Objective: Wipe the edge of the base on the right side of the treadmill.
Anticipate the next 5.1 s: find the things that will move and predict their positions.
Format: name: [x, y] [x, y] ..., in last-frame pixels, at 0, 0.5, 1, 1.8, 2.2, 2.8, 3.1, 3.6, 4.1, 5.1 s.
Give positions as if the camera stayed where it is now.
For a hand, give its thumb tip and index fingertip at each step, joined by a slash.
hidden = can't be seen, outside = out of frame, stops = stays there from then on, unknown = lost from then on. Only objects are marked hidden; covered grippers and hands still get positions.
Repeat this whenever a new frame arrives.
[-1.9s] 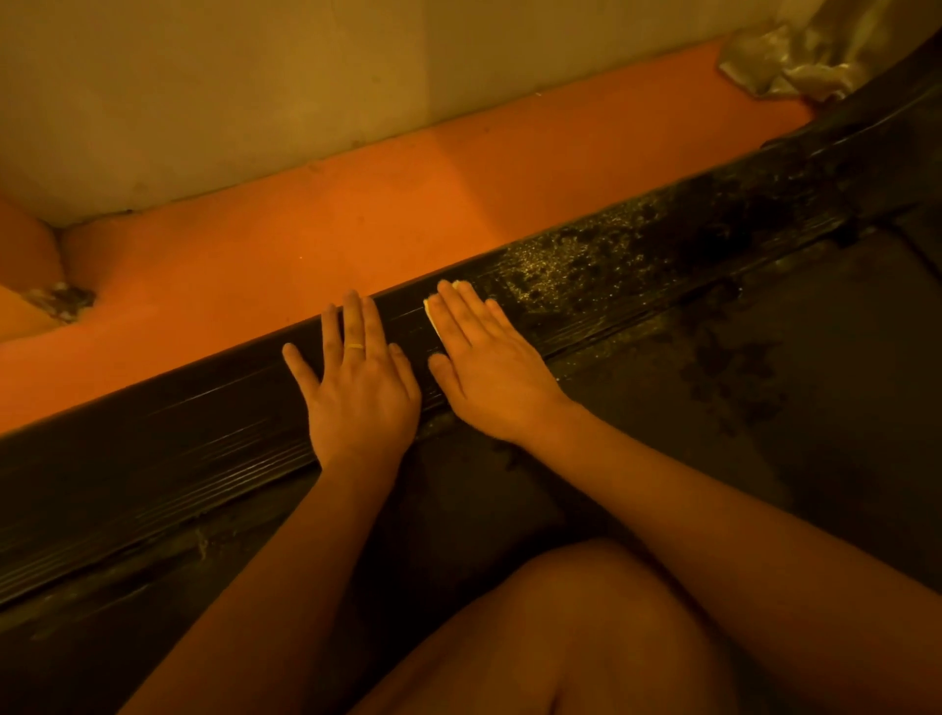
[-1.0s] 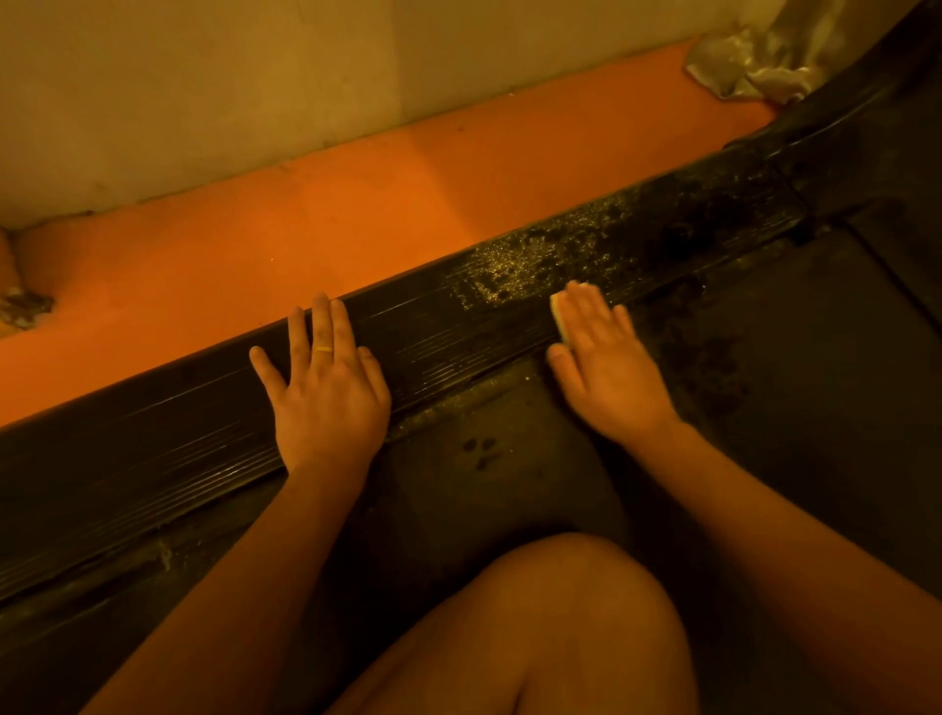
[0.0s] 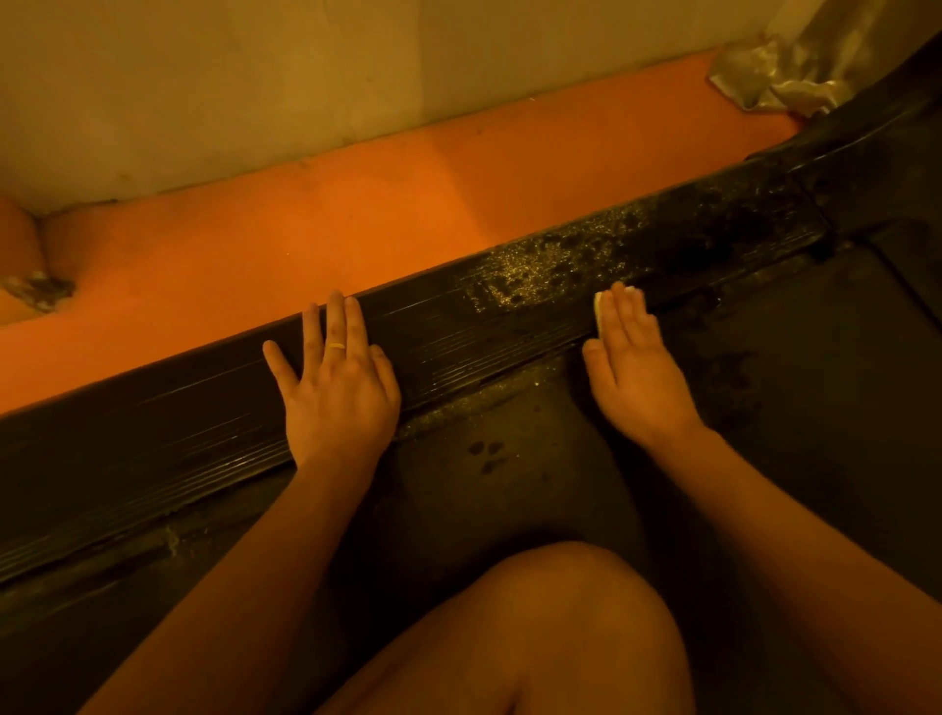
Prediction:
small white folded wipe: [612, 310] [385, 272] [461, 246] [457, 257] [459, 312] [464, 275] [489, 327] [492, 302] [486, 293] [484, 288]
left hand: [372, 348]/[340, 299] [372, 347]/[341, 298] [371, 346]/[340, 299] [372, 346]/[341, 299] [371, 347]/[341, 299] [373, 345]/[340, 298] [373, 345]/[340, 297] [375, 347]/[342, 300] [375, 346]/[342, 297] [316, 379]/[316, 318]
right hand: [587, 344]/[598, 297] [382, 294]/[382, 256] [457, 260]/[457, 229] [442, 278]/[450, 239] [448, 360]/[449, 306] [445, 308]/[456, 260] [475, 369]/[478, 316] [473, 344]/[486, 289] [467, 334]/[478, 279] [464, 319]/[490, 284]

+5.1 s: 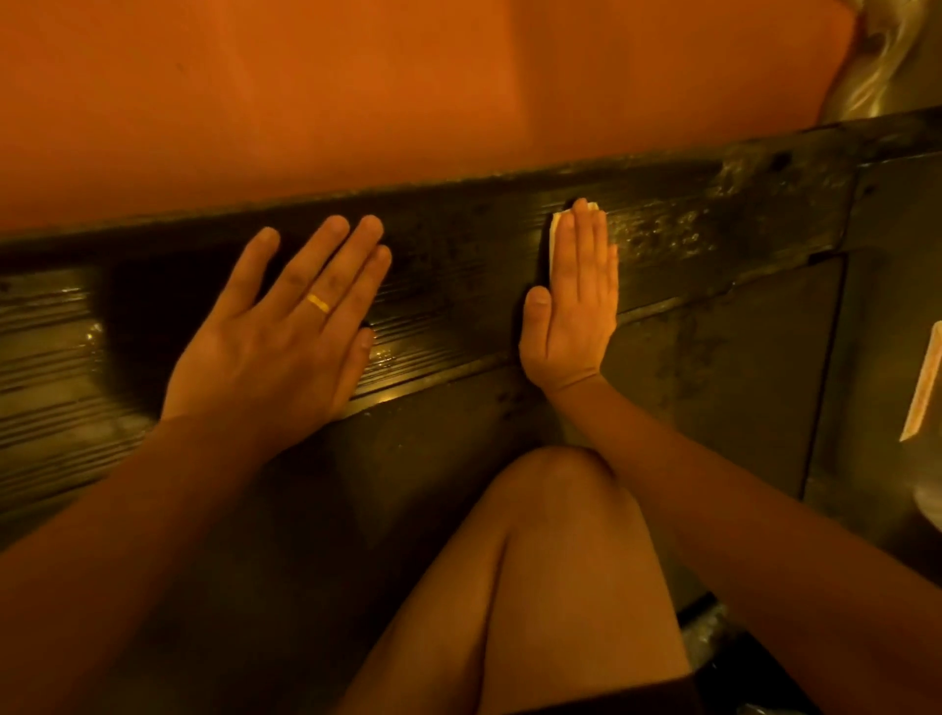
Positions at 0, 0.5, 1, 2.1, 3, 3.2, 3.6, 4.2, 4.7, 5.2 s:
small white folded wipe: [573, 231] [570, 235] [571, 229] [588, 233] [606, 283] [609, 219] [623, 227] [640, 229] [640, 255] [645, 262]
left hand: [366, 321]/[375, 233] [360, 318]/[371, 236] [363, 321]/[376, 239] [366, 327]/[370, 242] [501, 264]/[490, 185] [496, 265]/[484, 186] [498, 265]/[486, 186] [500, 265]/[490, 186] [507, 262]/[497, 184] [576, 256]/[573, 184]
right hand: [545, 273]/[571, 217] [545, 273]/[568, 226] [543, 271]/[566, 219] [549, 293]/[579, 211] [569, 332]/[602, 261] [572, 268]/[606, 198] [586, 272]/[621, 205] [608, 272]/[639, 209] [610, 296]/[639, 234] [610, 300]/[644, 239]

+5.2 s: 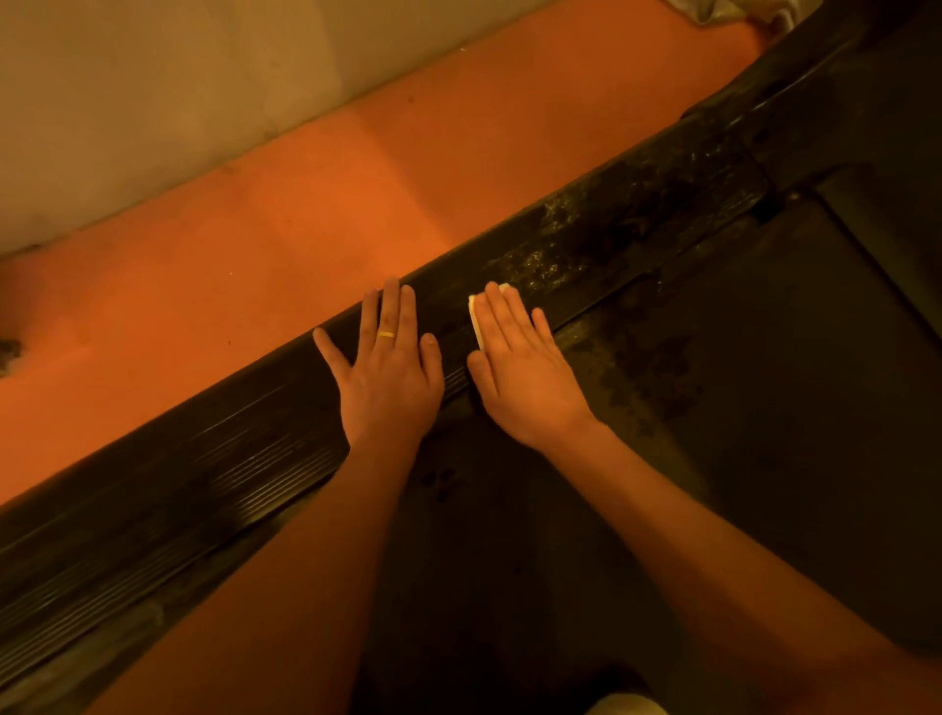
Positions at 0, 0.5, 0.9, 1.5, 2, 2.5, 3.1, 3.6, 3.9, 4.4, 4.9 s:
small white folded wipe: [492, 310] [496, 310] [509, 290] [501, 266] [505, 260] [505, 247] [548, 276] [558, 278] [613, 265] [611, 256] [703, 198]
left hand: [424, 333]/[398, 287] [428, 333]/[400, 287] [426, 334]/[400, 288] [427, 332]/[399, 286] [427, 333]/[401, 286] [426, 333]/[400, 287] [427, 333]/[400, 286] [444, 322]/[419, 275] [454, 319]/[426, 270] stops
right hand: [476, 353]/[484, 294] [484, 352]/[488, 294] [491, 331]/[500, 273] [535, 309]/[491, 260] [533, 307]/[499, 248] [535, 289]/[499, 233] [569, 330]/[544, 271] [574, 314]/[549, 270] [644, 296]/[613, 260] [640, 293]/[606, 253] [711, 228]/[699, 191]

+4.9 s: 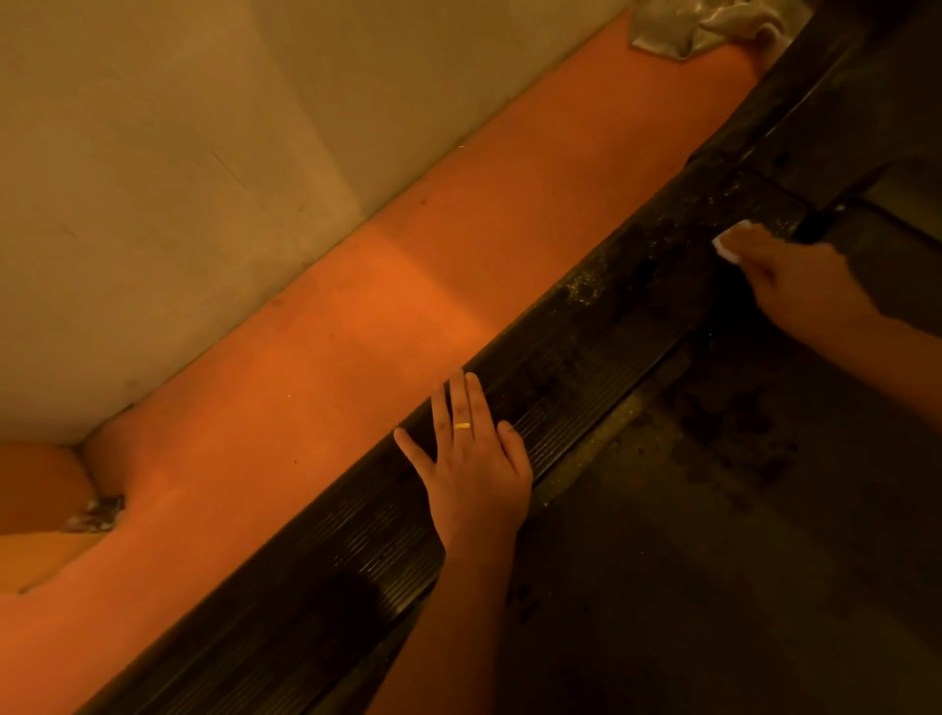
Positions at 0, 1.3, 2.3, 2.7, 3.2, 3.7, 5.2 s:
small white folded wipe: [732, 240] [599, 246] [565, 309] [642, 234] [673, 226] [722, 170] [843, 148]
left hand: [499, 422]/[463, 375] [498, 421]/[463, 376] [498, 421]/[463, 375] [498, 421]/[463, 375] [500, 418]/[465, 376] [598, 346]/[553, 308] [603, 343]/[555, 307]
right hand: [750, 268]/[725, 234] [624, 238]/[593, 236] [568, 364]/[561, 306] [624, 284]/[634, 234] [648, 274]/[662, 227] [699, 207]/[723, 160] [815, 180]/[846, 132]

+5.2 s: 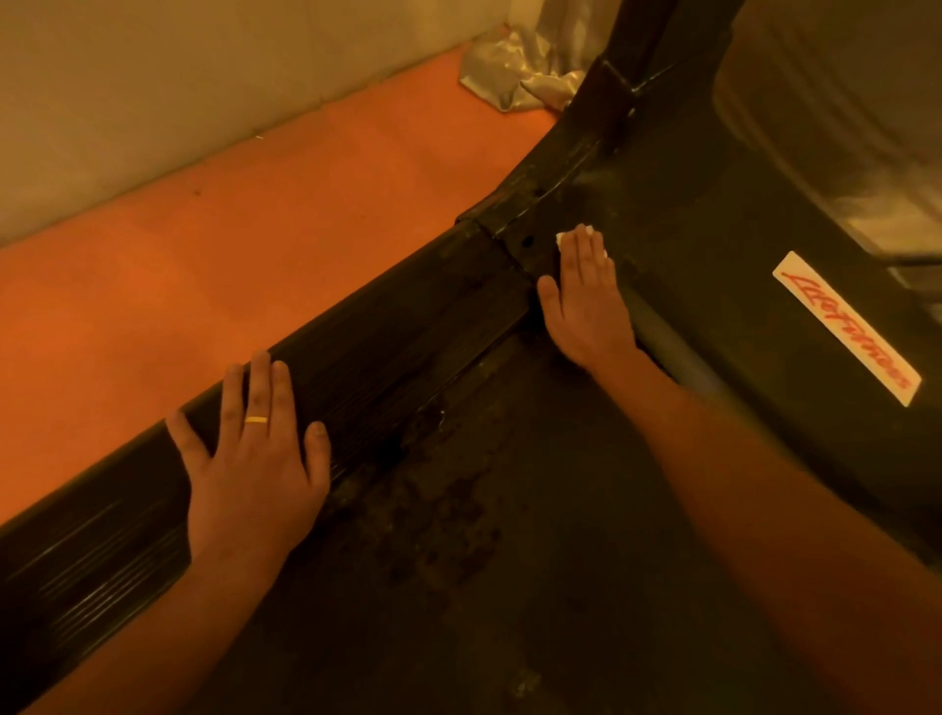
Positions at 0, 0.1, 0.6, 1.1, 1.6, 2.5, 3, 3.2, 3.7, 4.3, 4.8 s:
small white folded wipe: [575, 243] [596, 217] [522, 212] [489, 196] [534, 165] [521, 180] [515, 174] [466, 217] [431, 240] [379, 274] [363, 284]
left hand: [313, 423]/[271, 371] [313, 423]/[270, 370] [312, 422]/[270, 372] [313, 423]/[271, 371] [314, 419]/[272, 368] [314, 417]/[272, 367] [316, 423]/[277, 371] [318, 420]/[281, 368] [206, 562]/[177, 482] [183, 572]/[155, 494] [182, 572]/[155, 494]
right hand: [552, 269]/[580, 229] [566, 237]/[598, 205] [504, 259]/[515, 211] [475, 241]/[481, 199] [509, 197]/[518, 174] [497, 219]/[505, 182] [478, 205]/[495, 208] [445, 242]/[452, 246] [398, 259]/[416, 247] [377, 300]/[372, 277] [342, 314]/[335, 295]

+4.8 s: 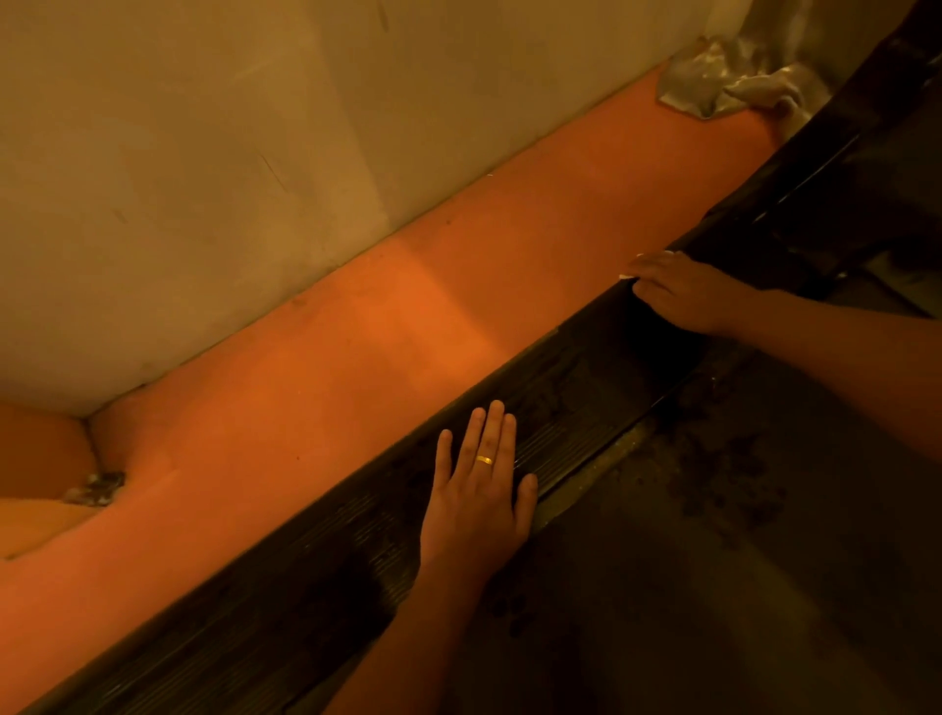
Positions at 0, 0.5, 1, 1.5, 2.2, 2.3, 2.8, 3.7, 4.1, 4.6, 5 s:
small white folded wipe: [643, 267] [575, 317] [606, 296] [542, 340] [485, 381] [491, 383] [453, 409] [434, 438] [436, 443] [423, 441] [412, 449]
left hand: [525, 476]/[500, 419] [442, 534]/[420, 474] [443, 531]/[424, 472] [441, 531]/[422, 471] [441, 528]/[422, 470] [441, 527]/[423, 469] [441, 525]/[422, 467] [419, 472]/[416, 440] [418, 444]/[430, 413] [428, 448]/[423, 431] [395, 456]/[409, 435]
right hand: [627, 291]/[611, 279] [594, 339]/[567, 318] [619, 313]/[595, 288] [558, 352]/[534, 338] [493, 411]/[469, 377] [506, 402]/[477, 371] [470, 433]/[437, 405] [477, 456]/[431, 414] [476, 446]/[475, 392] stops

